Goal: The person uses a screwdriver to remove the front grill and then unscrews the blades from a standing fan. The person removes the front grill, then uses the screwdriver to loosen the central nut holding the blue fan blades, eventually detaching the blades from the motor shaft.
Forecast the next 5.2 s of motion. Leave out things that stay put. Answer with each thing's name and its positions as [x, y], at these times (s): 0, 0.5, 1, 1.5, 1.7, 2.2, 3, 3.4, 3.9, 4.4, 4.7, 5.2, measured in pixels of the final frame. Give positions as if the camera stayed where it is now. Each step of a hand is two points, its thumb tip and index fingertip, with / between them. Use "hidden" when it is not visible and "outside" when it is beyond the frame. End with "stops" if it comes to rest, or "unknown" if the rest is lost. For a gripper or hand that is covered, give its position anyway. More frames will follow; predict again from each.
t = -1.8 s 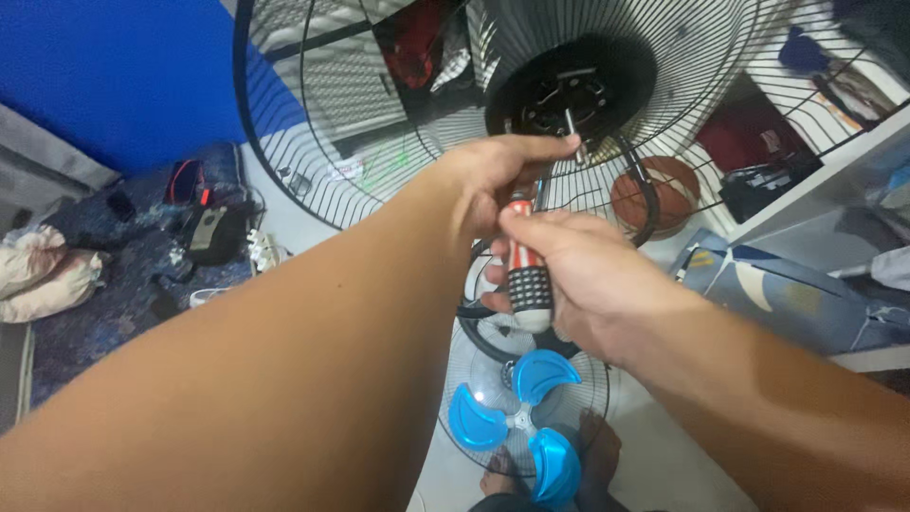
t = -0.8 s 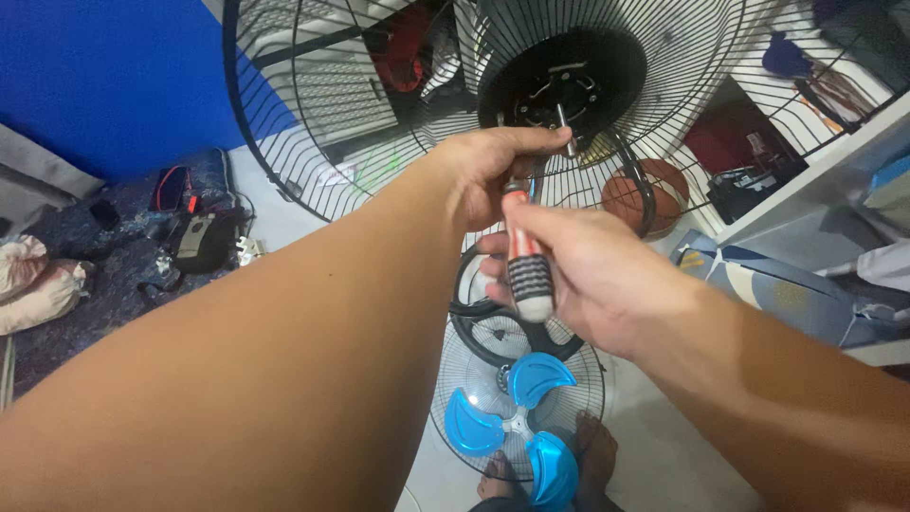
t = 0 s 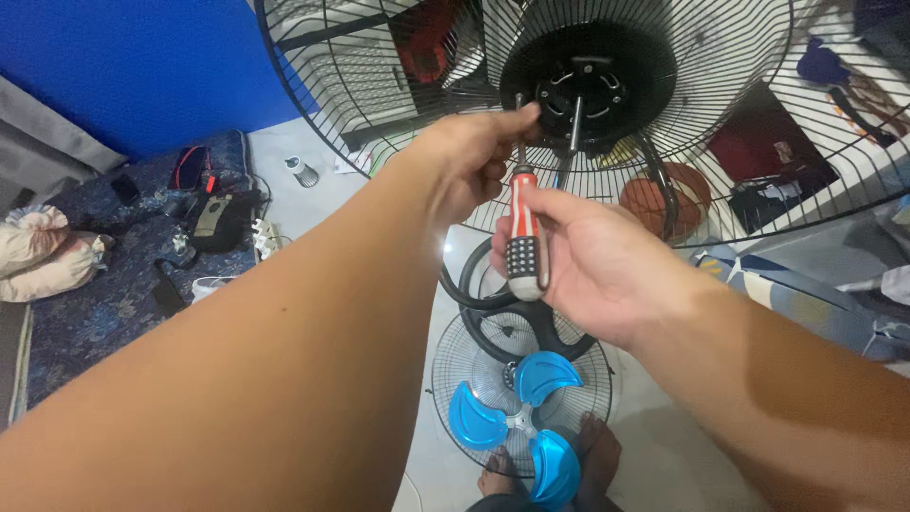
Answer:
screwdriver with stars-and-stripes handle: [523, 213] [512, 212] [525, 210] [556, 229] [562, 236] [580, 249] [561, 241] [553, 241] stops
left hand: [531, 112]/[528, 135] [538, 106]/[532, 129] [509, 112]/[523, 112] [509, 94]/[514, 107] [510, 93]/[525, 100] [509, 69]/[518, 79] [544, 145]/[541, 159] [549, 142]/[544, 158] [558, 140]/[545, 151] [546, 130]/[552, 147] [546, 131]/[552, 145] [541, 115]/[549, 139]
right hand: [531, 187]/[512, 198] [516, 187]/[502, 199] [534, 171]/[507, 192] [555, 191]/[528, 215] [557, 198]/[530, 218] [568, 210]/[548, 235] [565, 220]/[547, 231] [560, 219]/[542, 228] [554, 214]/[538, 229] [556, 210]/[539, 229] [556, 210]/[539, 227] [559, 218]/[542, 222]

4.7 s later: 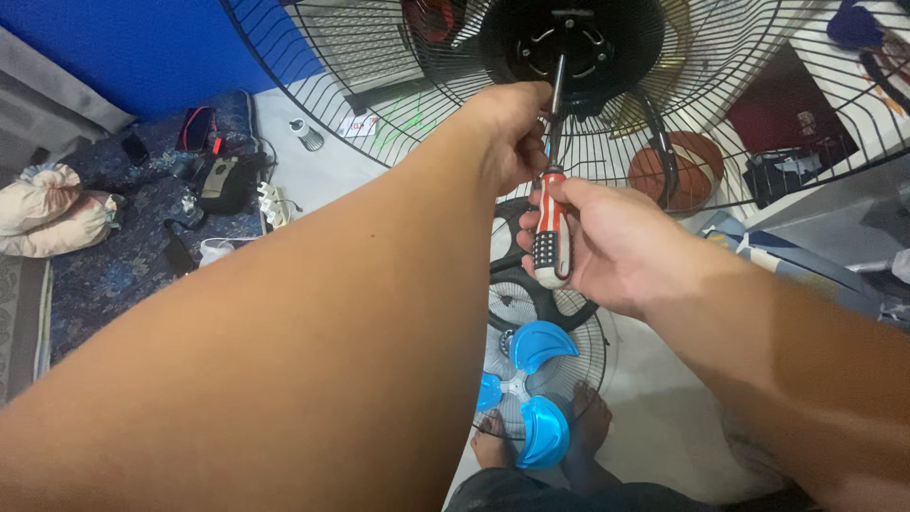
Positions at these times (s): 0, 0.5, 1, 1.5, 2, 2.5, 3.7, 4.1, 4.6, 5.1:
screwdriver with stars-and-stripes handle: [550, 206] [548, 212] [563, 211] [588, 219] [583, 213] [603, 190] [609, 183] [600, 217] stops
black wire rear fan grill: [567, 44] [567, 44] [579, 28] [568, 6] [580, 5] [568, 16] [570, 36] [557, 62] [555, 63] [541, 73]
left hand: [550, 95]/[556, 110] [545, 77]/[553, 104] [596, 48]/[581, 47] [596, 67]/[586, 58] [582, 49]/[554, 87] [586, 38]/[565, 76] [590, 72]/[589, 57] [587, 55]/[564, 83] [545, 56]/[567, 104] [570, 105]/[561, 118]
right hand: [556, 180]/[536, 199] [559, 189]/[540, 193] [557, 181]/[545, 192] [560, 157]/[564, 198] [587, 173]/[562, 198] [595, 161]/[573, 186] [607, 149]/[598, 188] [582, 183]/[576, 212] [600, 170]/[579, 196] [581, 185]/[584, 201]

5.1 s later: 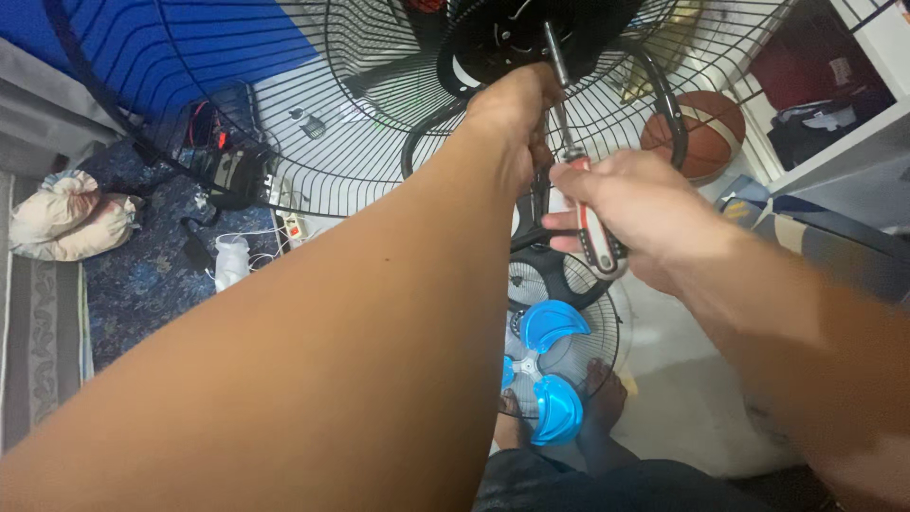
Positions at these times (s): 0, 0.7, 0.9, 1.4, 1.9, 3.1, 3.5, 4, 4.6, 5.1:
screwdriver with stars-and-stripes handle: [586, 199] [581, 198] [582, 200] [576, 202] [581, 196] [581, 185] [577, 186] [577, 186] stops
black wire rear fan grill: [505, 54] [501, 47] [501, 49] [502, 45] [510, 49] [491, 53] [491, 54] stops
left hand: [554, 81]/[544, 97] [546, 82]/[541, 101] [545, 95]/[537, 111] [548, 83]/[543, 102] [567, 91]/[548, 115] [540, 71]/[543, 80] [536, 62]/[540, 72] [549, 68]/[538, 87] [537, 77]/[535, 89] [537, 79]/[528, 94]
right hand: [567, 171]/[571, 188] [581, 167]/[553, 196] [580, 170]/[554, 196] [570, 177]/[560, 187] [559, 177]/[560, 182] [591, 158]/[565, 177] [582, 157]/[558, 182] [571, 169]/[559, 192] [583, 169]/[569, 179] [587, 175]/[570, 189]

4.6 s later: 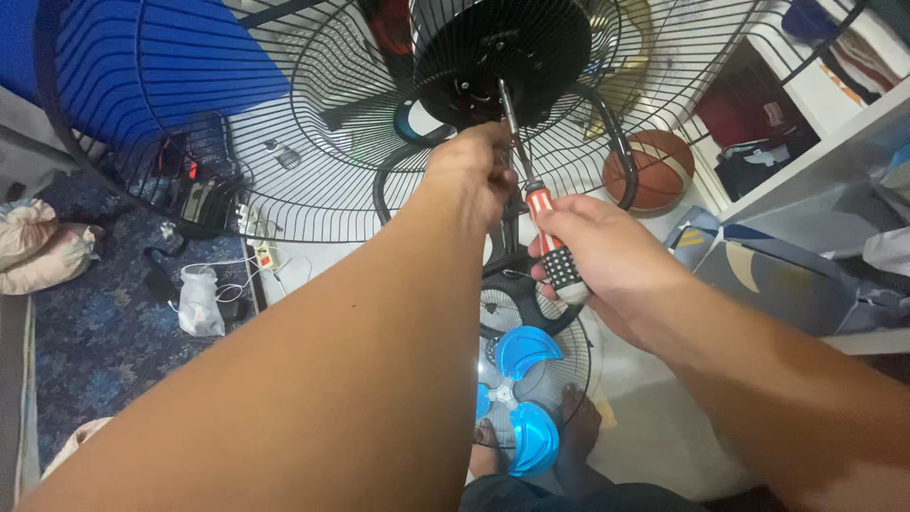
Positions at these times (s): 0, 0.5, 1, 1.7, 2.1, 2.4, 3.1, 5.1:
screwdriver with stars-and-stripes handle: [546, 222] [545, 225] [537, 222] [538, 225] [537, 222] [559, 211] [561, 199] [755, 7]
left hand: [503, 126]/[502, 137] [503, 129]/[495, 142] [504, 124]/[507, 131] [507, 119]/[504, 133] [507, 121]/[501, 133] [510, 105]/[501, 116] [519, 96]/[518, 111] [481, 83]/[492, 95]
right hand: [544, 214]/[532, 222] [547, 218]/[533, 231] [541, 208]/[525, 233] [542, 204]/[520, 233] [540, 213]/[524, 237] [548, 213]/[547, 209] [555, 208]/[555, 212] outside

